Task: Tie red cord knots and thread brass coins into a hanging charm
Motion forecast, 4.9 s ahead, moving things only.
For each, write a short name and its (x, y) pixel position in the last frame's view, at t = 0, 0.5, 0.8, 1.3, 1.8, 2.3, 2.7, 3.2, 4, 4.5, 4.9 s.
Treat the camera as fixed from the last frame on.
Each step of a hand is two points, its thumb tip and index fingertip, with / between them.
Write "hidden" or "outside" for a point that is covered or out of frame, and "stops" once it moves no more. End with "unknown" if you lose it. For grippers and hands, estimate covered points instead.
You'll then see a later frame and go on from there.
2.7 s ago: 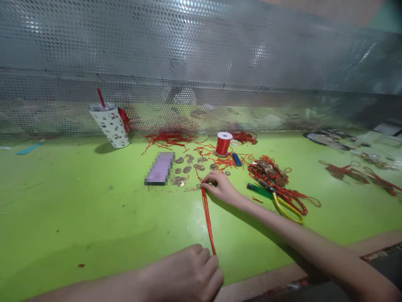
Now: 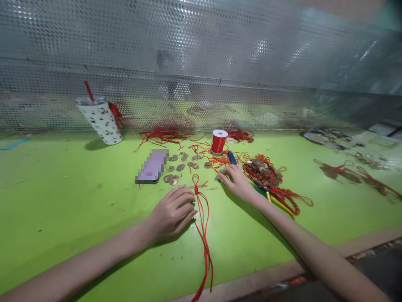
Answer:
brass coin: (174, 182) (174, 182) (174, 182) (176, 183) (178, 183) (183, 176) (180, 175) (179, 175) (210, 203) (217, 218) (211, 196)
brass coin: (174, 178) (174, 178) (174, 178) (177, 177) (181, 177) stops
left hand: (195, 211)/(196, 213) (193, 246)/(194, 251) (194, 247)/(193, 252) (194, 245)/(193, 251) (194, 244)/(192, 251) (193, 244)/(193, 251) (193, 244)/(194, 251) (194, 243)/(193, 250) (191, 237)/(196, 237) (170, 237)/(175, 242) (194, 218)/(204, 215)
right hand: (219, 175)/(220, 179) (211, 177)/(212, 179) (179, 179)/(181, 176) (175, 182)/(179, 180) (178, 183)/(181, 182) (183, 175)/(184, 175) (178, 174)/(179, 175) (179, 173)/(179, 176) (210, 199)/(211, 208) (214, 228)/(216, 232) (211, 192)/(210, 197)

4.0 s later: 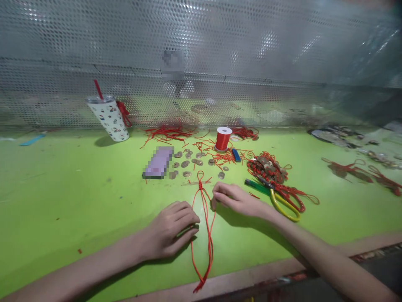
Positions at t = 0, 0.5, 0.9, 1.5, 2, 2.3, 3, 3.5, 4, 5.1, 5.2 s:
knotted red cord with loop: (205, 219) (206, 214) (207, 214) (208, 217) (207, 216) (205, 212) (204, 213) (203, 213) (200, 207) (202, 211) (202, 211)
brass coin: (214, 198) (220, 212) (215, 192) (203, 192) (206, 193) (202, 193) (202, 192) (211, 191) (207, 186) (203, 194) (204, 194)
left hand: (195, 229)/(200, 230) (175, 229)/(180, 234) (198, 212)/(207, 209) (204, 213)/(210, 210) (205, 209)/(207, 210) (204, 226)/(209, 226) (215, 254)/(220, 261) (209, 200)/(208, 199) (203, 193)/(202, 194) (206, 198)/(206, 199) (206, 198)/(206, 198)
right hand: (214, 194)/(215, 203) (217, 222)/(219, 226) (214, 188)/(213, 192) (205, 195)/(204, 197) (207, 195)/(205, 196) (206, 195)/(204, 197) (205, 195)/(203, 197) (210, 189)/(209, 192) (208, 184)/(202, 183) (205, 188)/(202, 186) (205, 188)/(202, 186)

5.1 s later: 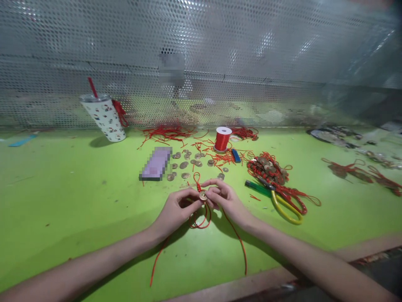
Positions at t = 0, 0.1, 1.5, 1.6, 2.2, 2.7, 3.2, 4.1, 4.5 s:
knotted red cord with loop: (202, 214) (202, 214) (204, 212) (206, 207) (202, 209) (202, 208) (202, 213) (203, 209) (203, 209)
brass coin: (203, 196) (203, 196) (202, 202) (203, 212) (199, 203) (200, 190) hidden hidden hidden
left hand: (206, 200)/(206, 201) (206, 200)/(206, 201) (208, 208)/(205, 203) (208, 218)/(205, 213) (200, 208)/(200, 206) (199, 194)/(204, 188) (198, 207)/(205, 200) (202, 204)/(205, 192) (200, 206)/(205, 189)
right hand: (204, 190)/(202, 188) (205, 191)/(202, 188) (208, 190)/(209, 192) (214, 187)/(215, 189) (204, 215)/(206, 216) (189, 251)/(196, 243) (198, 181)/(201, 185) (195, 168)/(195, 169) (206, 178)/(205, 180)

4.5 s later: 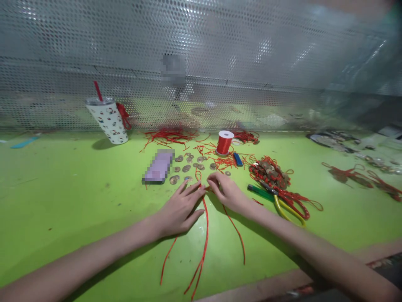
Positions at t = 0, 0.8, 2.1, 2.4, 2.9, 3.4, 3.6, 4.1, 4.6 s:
knotted red cord with loop: (206, 213) (207, 214) (206, 217) (200, 214) (202, 212) (202, 207) (203, 205) (205, 204) (207, 202)
left hand: (204, 210)/(208, 194) (203, 212)/(206, 204) (202, 218)/(202, 216) (189, 239)/(193, 239) (187, 273)/(200, 267) (190, 255)/(189, 264) (206, 249)/(204, 253) (255, 269)/(255, 257) (216, 215)/(218, 218)
right hand: (209, 182)/(208, 184) (211, 202)/(207, 204) (208, 205)/(207, 210) (204, 229)/(204, 230) (215, 219)/(221, 225) (220, 228)/(220, 231) (227, 206)/(228, 212) (229, 194)/(225, 193) (223, 202)/(221, 199)

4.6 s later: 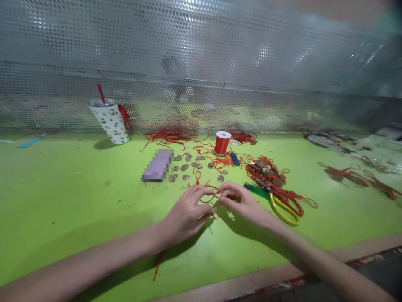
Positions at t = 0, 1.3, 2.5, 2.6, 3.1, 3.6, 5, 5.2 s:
left hand: (212, 211)/(214, 213) (205, 211)/(208, 214) (212, 261)/(221, 260) (213, 265)/(222, 265) (208, 207)/(211, 193) (209, 209)/(208, 184) (192, 214)/(190, 213) (191, 210)/(190, 215)
right hand: (219, 198)/(217, 196) (210, 204)/(214, 206) (207, 174)/(209, 178) (207, 175)/(207, 179) (207, 182)/(205, 183) (216, 168)/(218, 170) (236, 162)/(235, 174) (235, 163)/(233, 175)

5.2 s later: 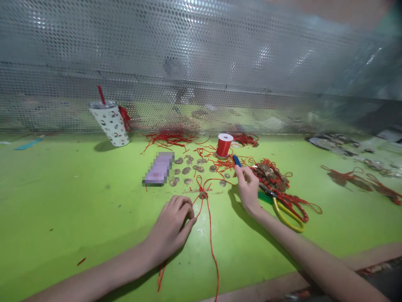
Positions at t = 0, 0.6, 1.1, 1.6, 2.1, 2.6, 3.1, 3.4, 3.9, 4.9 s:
left hand: (193, 216)/(192, 220) (192, 195)/(188, 195) (195, 203)/(193, 203) (195, 204)/(192, 202) (197, 210)/(194, 205) (199, 215)/(199, 211) (199, 211)/(194, 213) (196, 208)/(194, 210) (198, 200)/(193, 203) (201, 175)/(198, 174)
right hand: (238, 167)/(236, 179) (179, 238)/(179, 234) (193, 225)/(201, 220) (200, 214)/(200, 216) (201, 211)/(198, 208) (201, 212)/(197, 212) (203, 210)/(198, 211) (202, 210)/(199, 211) (201, 214)/(198, 217) (198, 238)/(196, 234)

